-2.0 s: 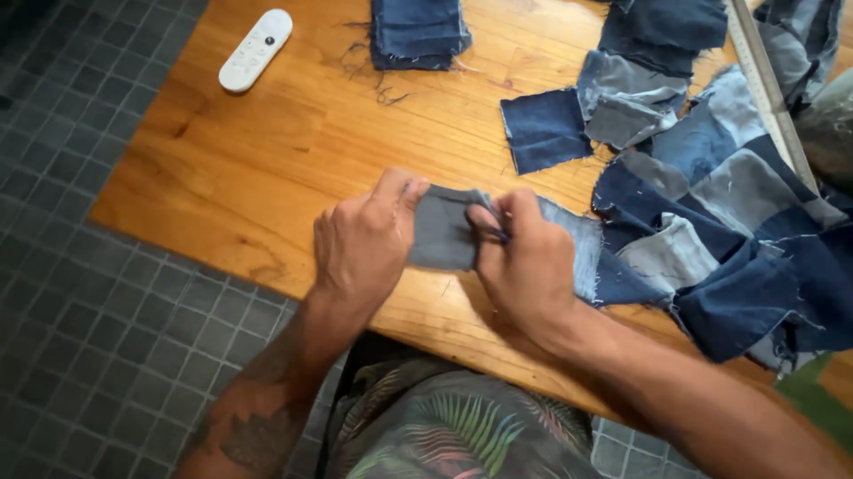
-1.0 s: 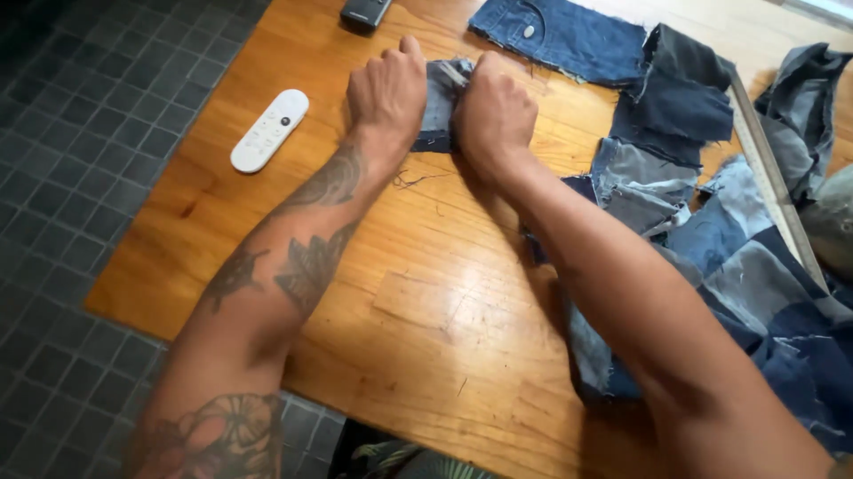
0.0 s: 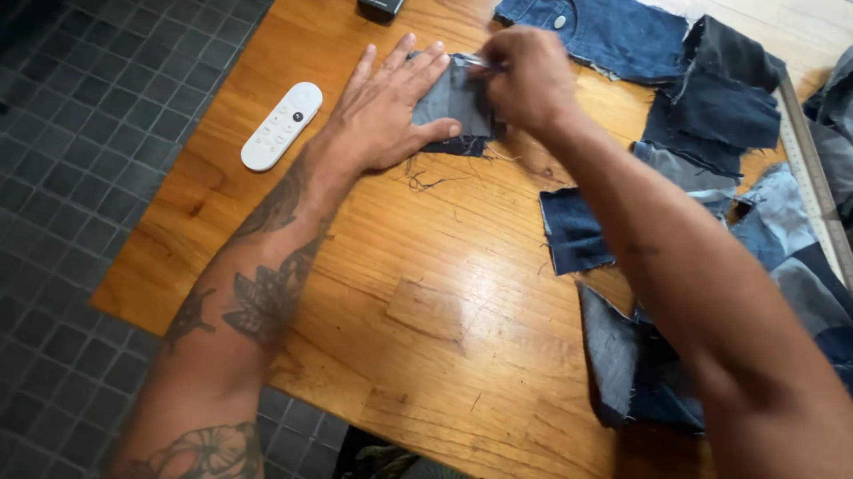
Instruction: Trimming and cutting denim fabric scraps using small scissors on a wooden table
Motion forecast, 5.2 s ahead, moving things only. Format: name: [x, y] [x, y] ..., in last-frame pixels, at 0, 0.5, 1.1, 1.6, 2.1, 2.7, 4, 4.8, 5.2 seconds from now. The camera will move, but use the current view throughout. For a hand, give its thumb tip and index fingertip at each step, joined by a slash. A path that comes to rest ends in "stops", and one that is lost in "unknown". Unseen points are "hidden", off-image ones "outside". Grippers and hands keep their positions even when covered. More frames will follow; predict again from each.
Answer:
small blue-handled thread snips: [480, 63] [470, 88] [468, 56] [486, 63] [473, 109] hidden [525, 90] [502, 97] [527, 84]
left hand: [460, 125]/[447, 55] [463, 133]/[445, 54] [463, 133]/[443, 53] [465, 131]/[447, 52] [436, 103]/[446, 49] [437, 106]/[446, 51] [452, 113]/[452, 55] stops
right hand: [474, 64]/[480, 72] [481, 80]/[454, 85] [477, 57]/[454, 56] [463, 69]/[466, 68] [478, 102]/[474, 105] [491, 129]/[494, 151] [515, 84]/[507, 84] [517, 90]/[497, 95] [514, 83]/[511, 93]

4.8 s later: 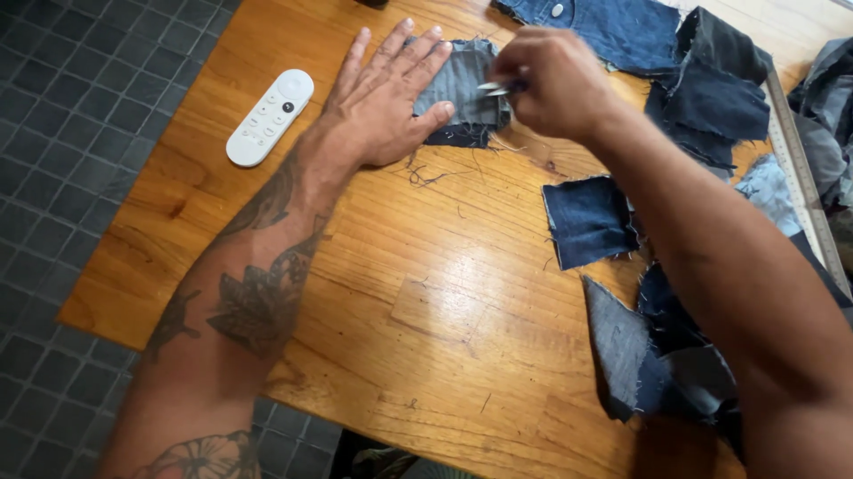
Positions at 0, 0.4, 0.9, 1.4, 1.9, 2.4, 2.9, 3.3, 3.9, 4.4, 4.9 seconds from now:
gray denim square: [464, 84] [465, 83] [466, 81] [479, 115] [479, 115] [479, 115] [479, 115] [479, 115] [479, 115] [479, 115] hidden
dark blue denim square: [589, 221] [589, 221] [589, 221] [586, 223] [591, 157] [457, 70] [466, 75] [456, 78] [450, 98] stops
small blue-handled thread snips: [501, 88] [526, 74] [578, 59] [593, 162] [615, 101] [546, 86] [495, 74] [512, 95] [699, 148] [684, 417] [721, 415]
patchwork denim strip: [650, 367] [650, 367] [650, 367] [650, 367] [650, 367] [650, 367] [650, 367] [650, 367] [650, 367] [602, 393] [604, 390]
left hand: [453, 104]/[448, 42] [452, 103]/[449, 42] [450, 98]/[447, 30] [479, 138]/[493, 52] [476, 243]/[470, 191] [432, 54]/[411, 69] [454, 77]/[463, 46] [450, 113]/[439, 35] [590, 247]/[588, 212] [557, 412]/[558, 404] [616, 394]/[608, 377]
right hand: [516, 81]/[495, 86] [512, 74]/[509, 83] [564, 61]/[564, 65] [591, 208]/[591, 160] [587, 136]/[592, 129] [469, 57]/[498, 45] [468, 83]/[471, 56] [481, 117]/[476, 49] [682, 122]/[653, 144] [645, 421]/[658, 394] [695, 415]/[676, 402]

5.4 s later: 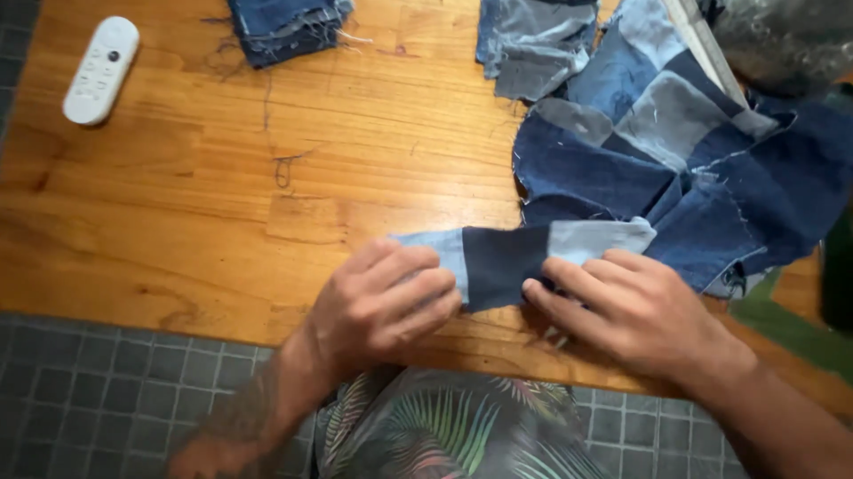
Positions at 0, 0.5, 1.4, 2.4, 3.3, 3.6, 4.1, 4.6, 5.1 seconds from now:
small blue-handled thread snips: [542, 265] [510, 294] [542, 225] [558, 334] [558, 305] [558, 294] [551, 293] [556, 273] [603, 299]
patchwork denim strip: [507, 263] [497, 271] [458, 290] [498, 305] [495, 299] [496, 288] [511, 277] [496, 245] [499, 278]
left hand: [456, 295]/[448, 301] [441, 301]/[451, 301] [503, 316]/[486, 291] [489, 301]/[492, 310] [474, 277]/[482, 283] [468, 285]/[482, 286] [470, 312]/[483, 305] [482, 275]/[469, 302] [496, 281]/[493, 274]
right hand: [547, 311]/[533, 286] [510, 310]/[495, 251] [501, 289]/[505, 281] [530, 343]/[515, 316] [551, 368]/[540, 329] [587, 326]/[540, 251] [504, 315]/[512, 319] [516, 271]/[534, 300] [521, 300]/[533, 289]

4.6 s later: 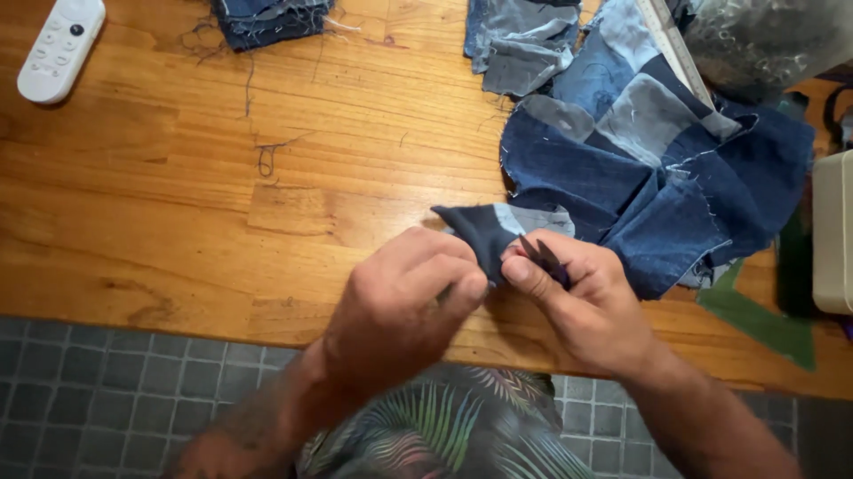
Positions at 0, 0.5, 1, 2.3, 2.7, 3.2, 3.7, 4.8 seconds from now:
small blue-handled thread snips: [548, 263] [593, 288] [594, 290] [645, 264] hidden hidden hidden [557, 262]
patchwork denim strip: [488, 237] [496, 269] [508, 326] [516, 298] [505, 325] [503, 322] [501, 325] [486, 322]
left hand: [482, 263]/[467, 291] [492, 270]/[490, 264] [520, 283]/[541, 280] [482, 306]/[475, 310] [481, 318]/[481, 313] [482, 308]/[478, 312] [482, 309]/[469, 311] [469, 318]/[472, 325]
right hand: [509, 261]/[525, 290] [514, 290]/[525, 279] [530, 281]/[526, 286] [605, 281]/[572, 250] [571, 306]/[516, 250] [550, 287]/[493, 240] [524, 294]/[509, 249] [545, 283]/[501, 263]

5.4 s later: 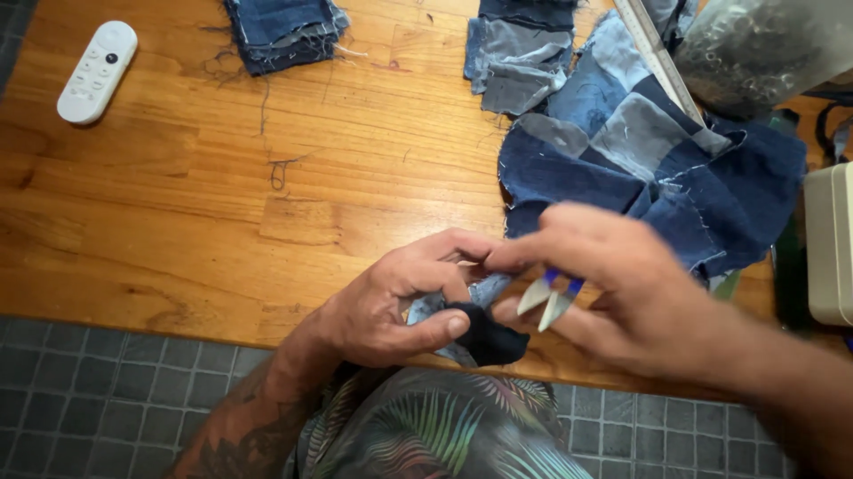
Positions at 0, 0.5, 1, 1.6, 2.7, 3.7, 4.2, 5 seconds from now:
small blue-handled thread snips: [554, 293] [561, 265] [573, 253] [584, 215] [527, 182] [512, 196] stops
patchwork denim strip: [482, 322] [482, 302] [504, 302] [481, 289] [467, 255] [470, 255] [463, 246] [459, 244]
left hand: [462, 323]/[459, 327] [493, 270]/[464, 285] [482, 307]/[499, 304] [499, 256]/[500, 262] [473, 216]/[467, 225] [476, 215]/[458, 230] [471, 208]/[448, 235] [463, 211]/[445, 233]
right hand: [504, 315]/[488, 269] [504, 273]/[503, 278] [521, 260]/[525, 273] [531, 234]/[533, 245] [518, 195]/[510, 168] [525, 195]/[501, 168] [528, 190]/[511, 165] [536, 192]/[508, 163]

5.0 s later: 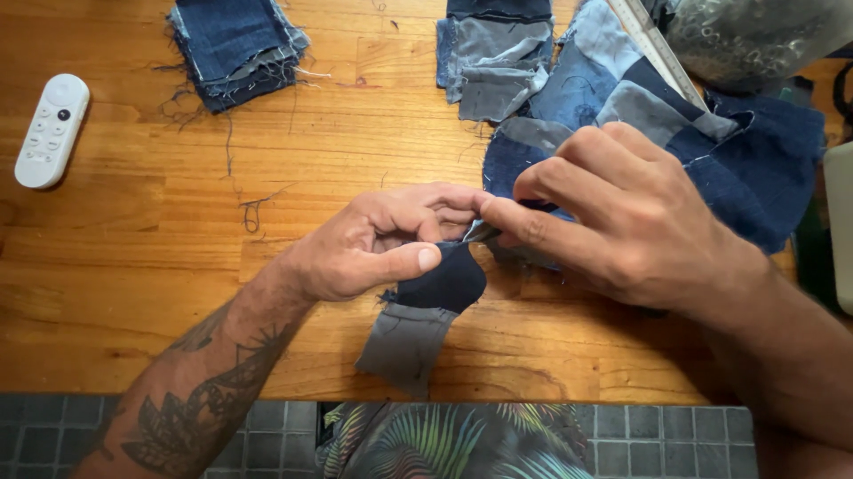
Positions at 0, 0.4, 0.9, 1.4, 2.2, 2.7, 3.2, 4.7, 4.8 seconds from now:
small blue-handled thread snips: [485, 230] [485, 231] [483, 233] [483, 237] [480, 239] [472, 243] [472, 244] [489, 242] [496, 249]
patchwork denim strip: [436, 287] [436, 290] [432, 292] [431, 295] [425, 297] stops
left hand: [434, 254]/[421, 273] [436, 259]/[427, 272] [434, 263]/[421, 280] [435, 263]/[423, 279] [427, 269]/[410, 288] [427, 272]/[410, 288] [426, 271]/[411, 289] [418, 270]/[402, 284] [416, 272]/[403, 283]
right hand: [513, 225]/[479, 195] [512, 218]/[488, 200] [514, 217]/[484, 199] [502, 220]/[485, 204] [501, 217]/[483, 209] [505, 222]/[473, 208] [499, 222]/[476, 214] [507, 239]/[481, 202] [504, 258]/[470, 202]

